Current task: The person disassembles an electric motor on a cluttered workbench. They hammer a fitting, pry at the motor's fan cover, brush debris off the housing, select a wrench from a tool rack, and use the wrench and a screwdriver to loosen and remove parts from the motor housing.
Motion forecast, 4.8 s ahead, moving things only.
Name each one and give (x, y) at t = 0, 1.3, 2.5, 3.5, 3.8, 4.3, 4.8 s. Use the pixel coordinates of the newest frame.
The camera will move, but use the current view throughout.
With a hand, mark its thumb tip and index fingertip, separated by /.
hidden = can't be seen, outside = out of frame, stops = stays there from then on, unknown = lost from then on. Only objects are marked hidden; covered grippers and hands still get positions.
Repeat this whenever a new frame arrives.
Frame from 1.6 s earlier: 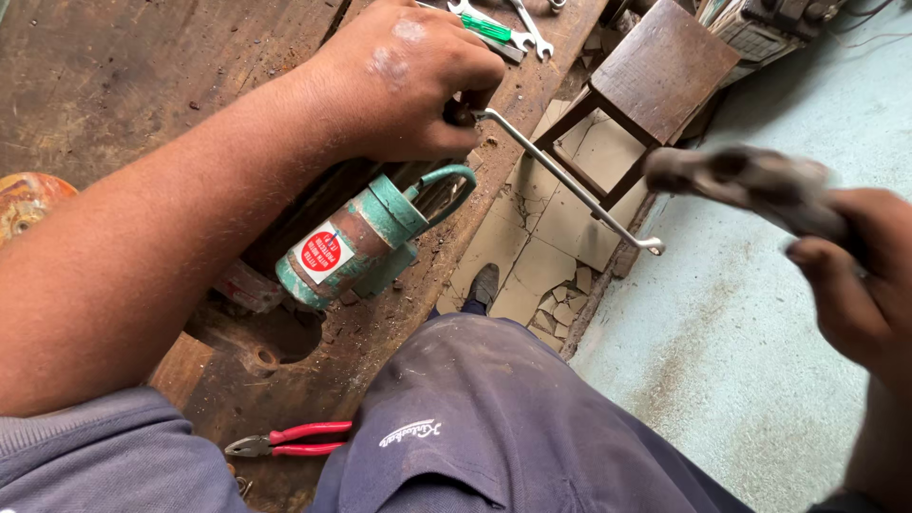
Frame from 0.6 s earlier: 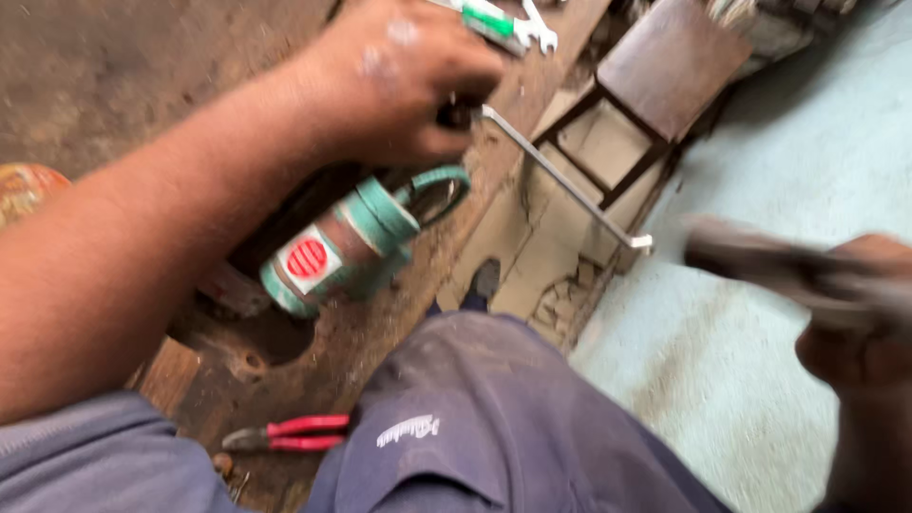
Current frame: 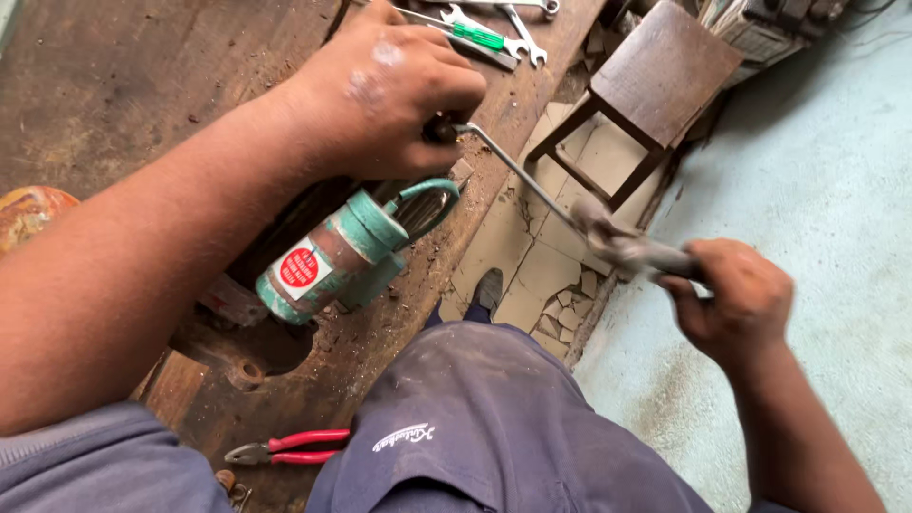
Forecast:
metal ball-peen hammer: (638, 251) (666, 271) (700, 275) (642, 278) (604, 261) (595, 245) (623, 181)
long offset ring spanner: (530, 182) (532, 187) (535, 192) (527, 185) (519, 179) (514, 177) (511, 181)
left hand: (454, 147)/(442, 113) (448, 154)/(460, 120) (444, 147)/(450, 124) (452, 150)/(460, 126) (451, 143)/(455, 123) stops
right hand: (673, 263)/(695, 252) (695, 298)/(708, 275) (711, 312)/(689, 286) (624, 293)/(624, 276) (628, 299)/(623, 278) (625, 283)/(612, 288) (622, 217)/(606, 216)

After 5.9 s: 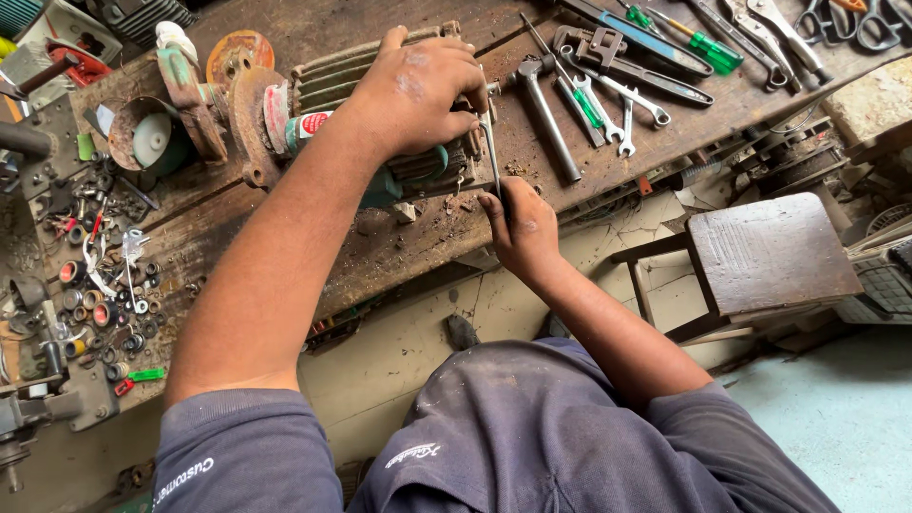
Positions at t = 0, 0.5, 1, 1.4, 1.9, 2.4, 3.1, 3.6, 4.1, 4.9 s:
long offset ring spanner: (493, 157) (490, 147) (487, 138) (489, 143) (488, 143) (534, 172) (596, 105) (525, 84) (564, 100) (504, 134)
left hand: (471, 126)/(471, 111) (470, 130)/(468, 113) (466, 123)/(465, 100) (474, 125)/(470, 110) (473, 135)/(466, 117) (498, 97)/(490, 80) (494, 117)/(511, 105) (496, 112)/(524, 99) (488, 114)/(519, 104) (496, 125)/(512, 111)
right hand: (485, 196)/(497, 194) (474, 178)/(494, 176) (479, 172)/(490, 172) (481, 173)/(491, 174) (477, 184)/(485, 188) (548, 222)/(543, 161) (561, 87)/(564, 91) (546, 39)/(539, 54) (543, 88)/(539, 93) (526, 129)/(550, 149)

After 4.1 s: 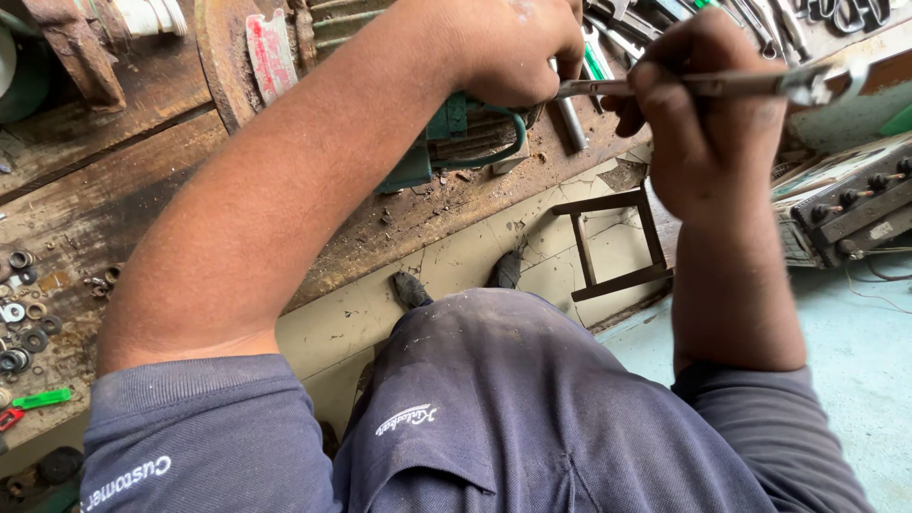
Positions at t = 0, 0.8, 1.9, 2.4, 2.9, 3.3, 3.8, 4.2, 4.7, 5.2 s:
long offset ring spanner: (684, 86) (648, 134) (586, 190) (561, 186) (564, 183) (543, 179) (526, 142) (528, 135) (514, 146) (619, 158)
left hand: (533, 79)/(564, 68) (535, 91)/(552, 73) (529, 94)/(542, 90) (516, 94)/(541, 82) (528, 99)/(542, 87) (529, 105)/(543, 95) (518, 103)/(541, 87) (533, 95)/(543, 86) (556, 93)/(557, 71) (557, 63)/(558, 52)
right hand: (656, 67)/(651, 73) (710, 141)/(694, 155) (589, 288)/(593, 279) (543, 323)/(552, 268) (553, 260)/(558, 227) (533, 243)/(538, 217) (518, 169)/(522, 152) (511, 170)/(518, 167) (495, 194)/(495, 192) (644, 214)/(654, 186)

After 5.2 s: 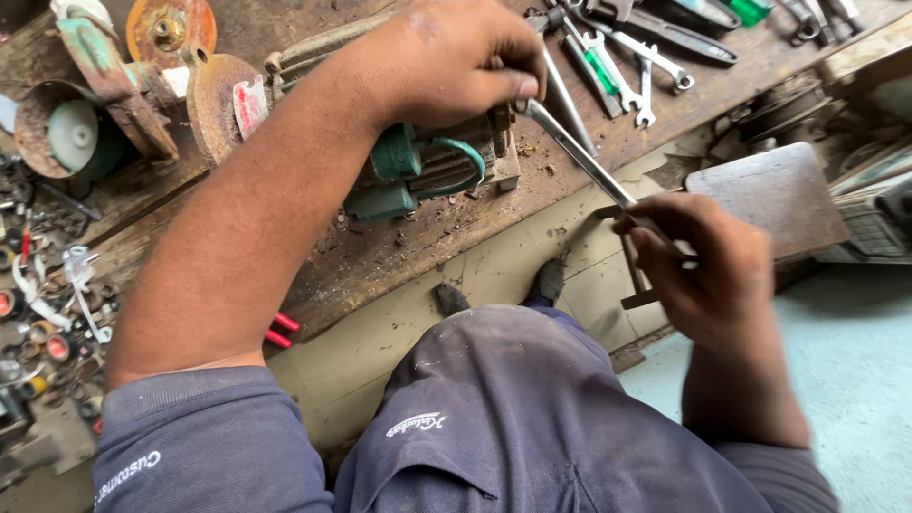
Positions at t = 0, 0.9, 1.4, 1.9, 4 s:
long offset ring spanner: (598, 174) (628, 149) (620, 135) (600, 98) hidden
left hand: (528, 84)/(532, 72) (550, 101)/(561, 84) (527, 87)/(553, 92) (499, 95)/(539, 96) (492, 68)/(479, 64)
right hand: (631, 229)/(637, 200) (675, 179)/(661, 153) (677, 160)/(660, 150) (654, 112)/(637, 102) (537, 224)/(542, 222)

